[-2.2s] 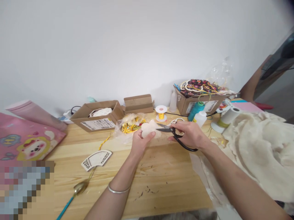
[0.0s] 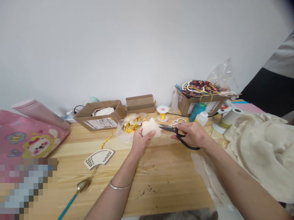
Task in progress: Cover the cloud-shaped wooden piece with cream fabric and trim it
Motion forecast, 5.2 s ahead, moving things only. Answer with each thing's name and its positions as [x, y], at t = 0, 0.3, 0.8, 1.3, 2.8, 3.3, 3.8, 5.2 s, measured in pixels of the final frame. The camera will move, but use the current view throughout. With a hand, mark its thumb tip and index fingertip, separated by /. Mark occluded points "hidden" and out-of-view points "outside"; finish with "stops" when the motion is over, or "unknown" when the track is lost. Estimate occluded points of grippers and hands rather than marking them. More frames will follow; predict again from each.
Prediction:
cloud-shaped wooden piece covered in cream fabric: [151, 128] [151, 128] [152, 129] [152, 129] [153, 130] [153, 130] [153, 130] [144, 122]
left hand: [155, 131]/[153, 128] [155, 131]/[153, 128] [156, 131]/[153, 127] [156, 131]/[153, 128] [157, 132]/[155, 129] [158, 133]/[155, 129] [157, 132]/[155, 129] [149, 125]/[144, 117]
right hand: [171, 137]/[177, 133] [172, 137]/[178, 134] [172, 138]/[181, 137] [173, 137]/[181, 137] [172, 138]/[178, 136] [173, 137]/[180, 137] [175, 137]/[179, 133] [171, 134]/[166, 125]

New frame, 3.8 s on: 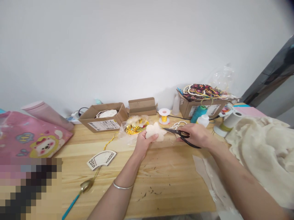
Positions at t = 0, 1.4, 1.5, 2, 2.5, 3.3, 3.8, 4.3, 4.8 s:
cloud-shaped wooden piece covered in cream fabric: [155, 132] [146, 124] [145, 123] [150, 129] [153, 132] stops
large black scissors: [182, 135] [177, 133] [177, 134] [175, 143] stops
left hand: [159, 134]/[157, 131] [151, 127]/[146, 119] [149, 127]/[144, 119] [155, 130]/[153, 125] [158, 132]/[155, 127] stops
right hand: [176, 139]/[180, 135] [173, 137]/[168, 127] [171, 136]/[167, 131] [163, 140]/[164, 145] [163, 138]/[166, 143] [164, 138]/[167, 144] [165, 140]/[164, 141] [164, 140]/[166, 143] [165, 137]/[165, 142]

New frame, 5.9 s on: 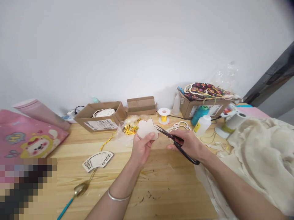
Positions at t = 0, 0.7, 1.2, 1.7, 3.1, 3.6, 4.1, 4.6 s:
left hand: [154, 132]/[150, 127] [155, 133]/[150, 129] [156, 134]/[152, 131] [155, 134]/[151, 132] [154, 135]/[151, 131] [155, 136]/[152, 133] stops
right hand: [167, 146]/[172, 143] [167, 147]/[173, 144] [168, 148]/[176, 145] [168, 149]/[174, 146] [169, 156]/[170, 145] [167, 149]/[175, 147] [169, 147]/[177, 146] [169, 145]/[178, 145]

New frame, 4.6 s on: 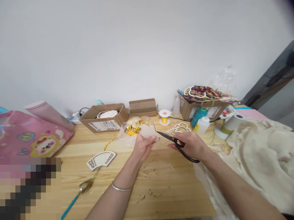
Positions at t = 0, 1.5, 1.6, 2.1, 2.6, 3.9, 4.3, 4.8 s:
cloud-shaped wooden piece covered in cream fabric: [149, 133] [150, 133] [150, 133] [150, 133] [150, 133] [154, 138] [163, 136] [164, 136]
large black scissors: [178, 144] [178, 144] [178, 144] [178, 144] [179, 145] [185, 135] [182, 133] [182, 132]
left hand: [156, 136]/[154, 133] [157, 136]/[154, 133] [157, 136]/[154, 134] [157, 136]/[154, 134] [158, 137]/[155, 135] [160, 139]/[156, 135] [157, 135]/[157, 127] [166, 137]/[163, 132]
right hand: [169, 145]/[177, 145] [169, 146]/[178, 146] [169, 145]/[177, 146] [168, 145]/[177, 146] [169, 144]/[178, 146] [176, 131]/[175, 136] [170, 136]/[173, 130] [171, 133]/[175, 128]

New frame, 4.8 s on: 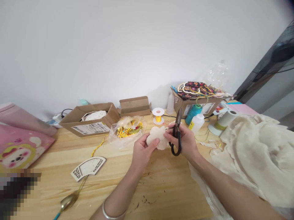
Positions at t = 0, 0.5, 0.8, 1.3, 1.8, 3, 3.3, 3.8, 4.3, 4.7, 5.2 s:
cloud-shaped wooden piece covered in cream fabric: [158, 137] [150, 136] [155, 140] [167, 127] [162, 130] [156, 138] [154, 139] [151, 140] [136, 138] stops
large black scissors: [177, 133] [181, 129] [176, 133] [185, 130] [180, 134] [182, 135] [174, 143] [178, 139] [170, 149] stops
left hand: [159, 139]/[157, 133] [149, 135]/[148, 131] [151, 133]/[154, 133] [162, 143]/[161, 146] [163, 140]/[163, 142] [151, 136]/[148, 141] [149, 133]/[149, 135] [151, 139]/[153, 134] [139, 135]/[135, 130] [139, 134]/[133, 130] [140, 133]/[135, 128]
right hand: [165, 135]/[169, 128] [173, 125]/[173, 122] [166, 136]/[167, 128] [173, 129]/[180, 124] [169, 131]/[174, 127] [173, 127]/[169, 124] [160, 141]/[164, 131] [167, 139]/[166, 128] [159, 151]/[156, 147] [159, 154]/[159, 155] [160, 153]/[164, 156]

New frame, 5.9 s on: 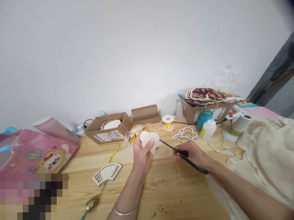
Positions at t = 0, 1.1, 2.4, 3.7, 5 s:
cloud-shaped wooden piece covered in cream fabric: [150, 141] [150, 142] [169, 145] [156, 144] [155, 144]
large black scissors: [183, 156] [184, 155] [187, 140] [186, 148] [190, 140]
left hand: [154, 139]/[148, 134] [154, 139]/[148, 135] [169, 153]/[161, 132] [160, 142]/[157, 136] [158, 140]/[155, 136]
right hand: [173, 157]/[177, 160] [174, 157]/[176, 157] [176, 142]/[178, 139] [177, 147]/[182, 147] [179, 137]/[182, 140]

